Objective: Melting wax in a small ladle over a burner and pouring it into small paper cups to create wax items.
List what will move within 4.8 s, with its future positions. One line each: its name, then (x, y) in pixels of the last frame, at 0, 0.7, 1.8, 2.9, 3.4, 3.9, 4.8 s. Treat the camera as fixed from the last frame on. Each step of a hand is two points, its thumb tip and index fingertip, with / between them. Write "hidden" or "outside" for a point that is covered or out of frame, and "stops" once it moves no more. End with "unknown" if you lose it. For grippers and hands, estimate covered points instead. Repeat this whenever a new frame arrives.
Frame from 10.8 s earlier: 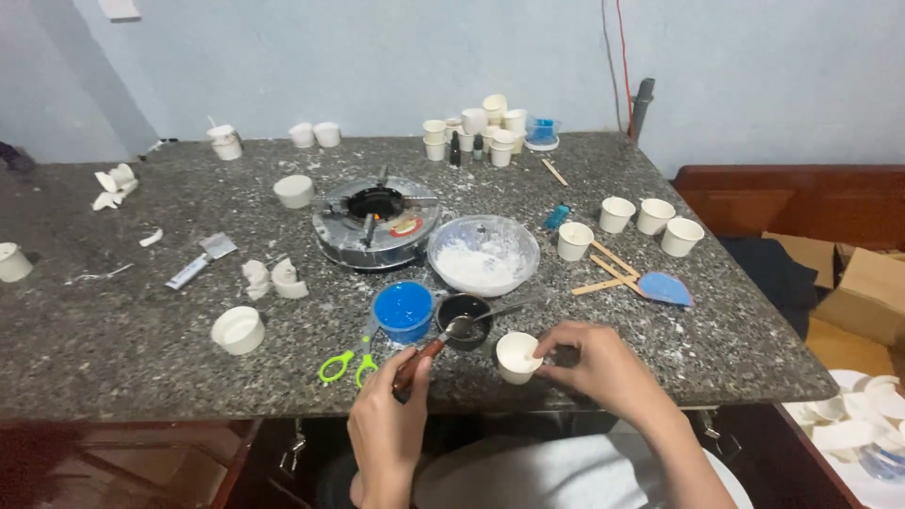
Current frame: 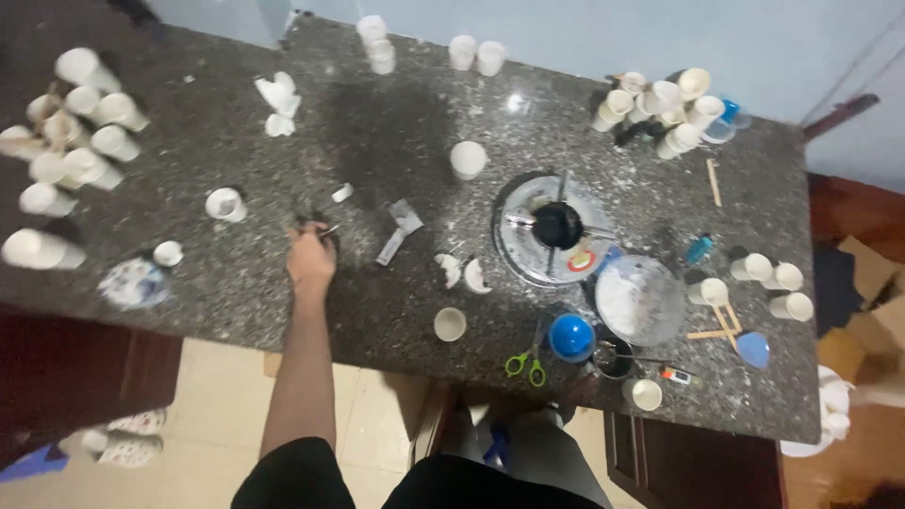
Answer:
candle wick: (327, 232) (367, 228) (640, 340) hidden (654, 261) hidden hidden
left hand: (325, 241)/(320, 230) (373, 234)/(368, 231) (641, 332)/(629, 328) unknown

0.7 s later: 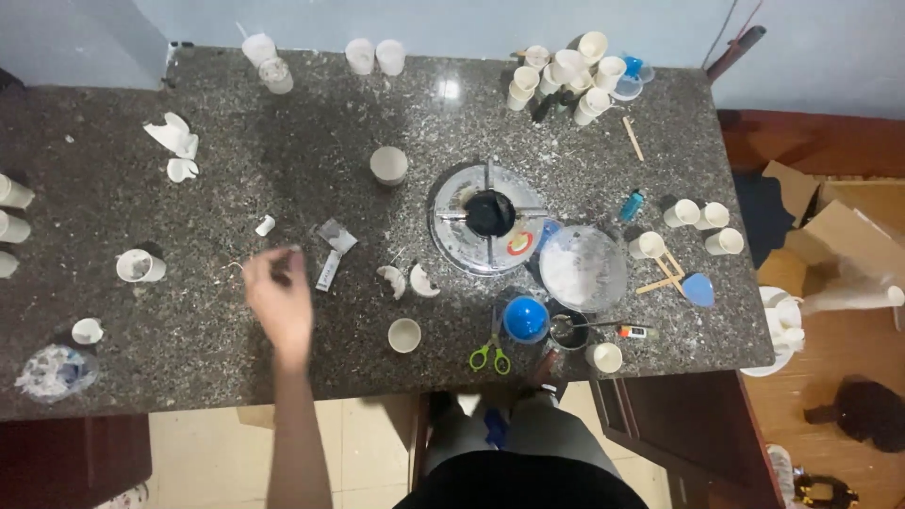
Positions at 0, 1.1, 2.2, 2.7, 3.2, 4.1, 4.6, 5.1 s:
candle wick: (290, 252) (578, 301) hidden (579, 221) hidden hidden (663, 224) (630, 284)
left hand: (298, 257)/(293, 254) (576, 293)/(567, 292) unknown

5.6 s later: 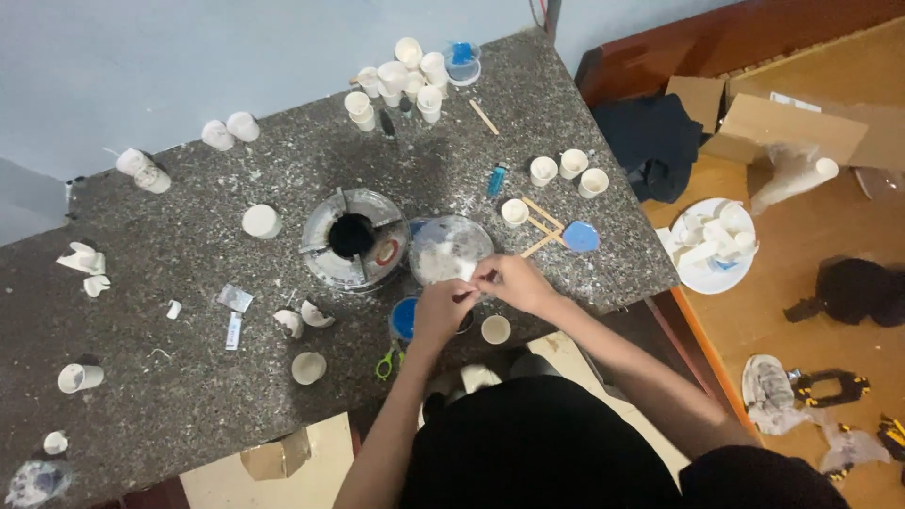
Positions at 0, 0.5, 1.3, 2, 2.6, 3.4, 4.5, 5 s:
white paper cup: (495, 329) (489, 333) (377, 266) (372, 273) (372, 279) (380, 291) stops
candle wick: (472, 286) (451, 319) (356, 270) (359, 278) (362, 285) (372, 299) stops
left hand: (480, 297)/(475, 292) (449, 316)/(446, 315) (343, 271)/(339, 251) (356, 284)/(356, 269) (368, 304)/(368, 288) (363, 305)/(366, 289) (368, 301)/(362, 280) (359, 302)/(350, 282)
right hand: (475, 286)/(474, 281) (493, 363)/(492, 318) (368, 299)/(354, 247) (364, 302)/(353, 247) (367, 311)/(359, 246) (374, 322)/(369, 258) (375, 321)/(372, 257) (378, 316)/(376, 253)

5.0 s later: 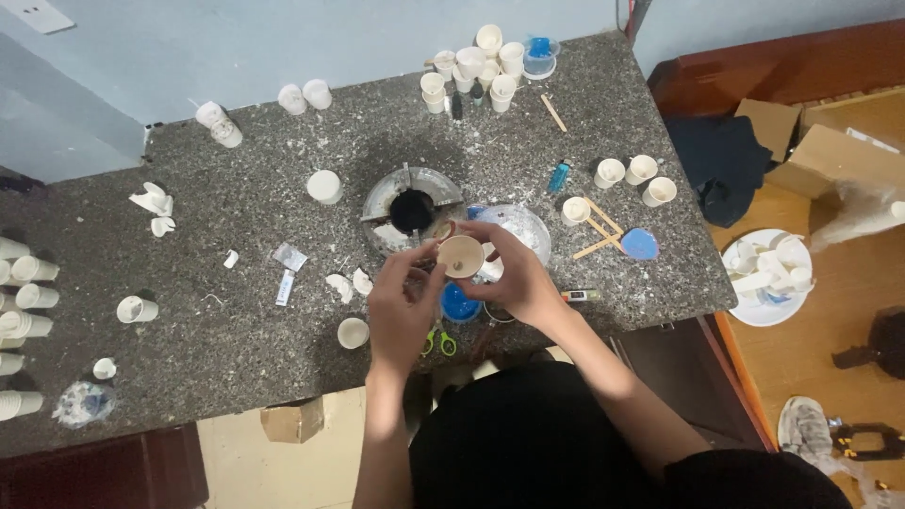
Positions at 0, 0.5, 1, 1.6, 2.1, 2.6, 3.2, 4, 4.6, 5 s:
white paper cup: (461, 257) (491, 278) (587, 274) (595, 275) stops
candle wick: (455, 262) (486, 278) (586, 269) (600, 265) (598, 265) (599, 262) (602, 260) (605, 258) (601, 262) hidden
wooden craft stick: (604, 233) (604, 233) (604, 233) (604, 233) (604, 233) (598, 226) (609, 225) (592, 232) (599, 237) (604, 253)
left hand: (443, 265)/(436, 244) (484, 267)/(478, 257) (584, 260)/(575, 258) (594, 260)/(590, 255) (594, 258)/(590, 253) (598, 253)/(591, 245) (612, 237)/(607, 235) (605, 238)/(600, 238) (602, 249)/(599, 246) (608, 260)/(604, 260)
right hand: (456, 283)/(462, 220) (487, 302)/(492, 246) (587, 299)/(589, 248) (608, 280)/(598, 248) (608, 244)/(609, 239) (605, 243)/(606, 240) (616, 231)/(614, 230) (606, 244)/(610, 244) (612, 255)/(610, 245) (618, 259)/(612, 253)

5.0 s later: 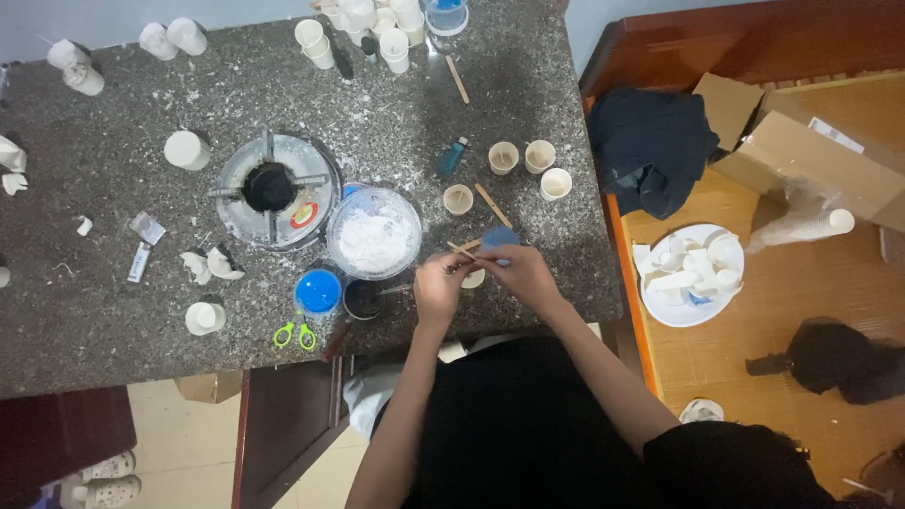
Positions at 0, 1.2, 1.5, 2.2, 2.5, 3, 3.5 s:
left hand: (475, 261)/(473, 261) (468, 266)/(466, 264) (463, 274)/(457, 271) stops
right hand: (480, 263)/(477, 255) (478, 273)/(479, 268) (481, 280)/(481, 277) (480, 279)/(485, 276) (481, 278)/(485, 275) (477, 277)/(481, 273) (482, 274)/(483, 267)

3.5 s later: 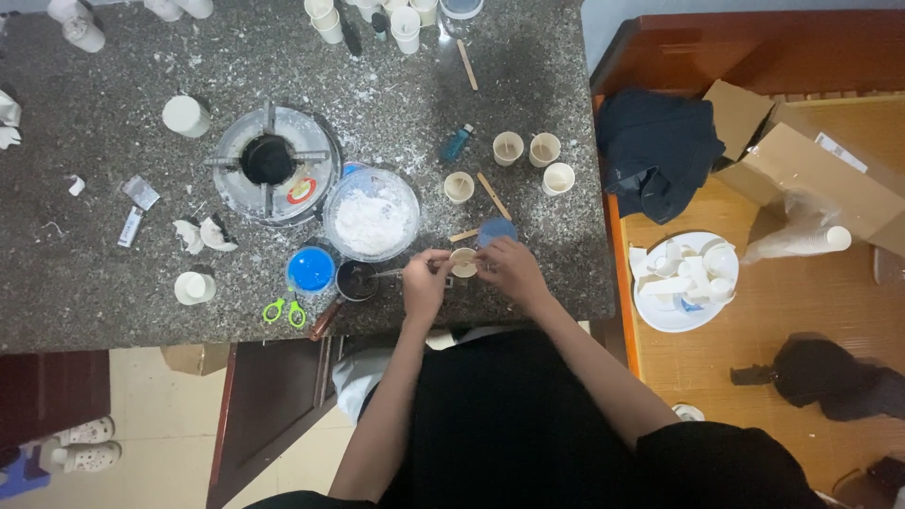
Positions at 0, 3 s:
candle wick: (461, 263) (492, 239)
wooden craft stick: (464, 260) (494, 237)
left hand: (451, 261)/(447, 254) (427, 367)/(415, 347)
right hand: (476, 265)/(477, 257) (454, 352)/(446, 352)

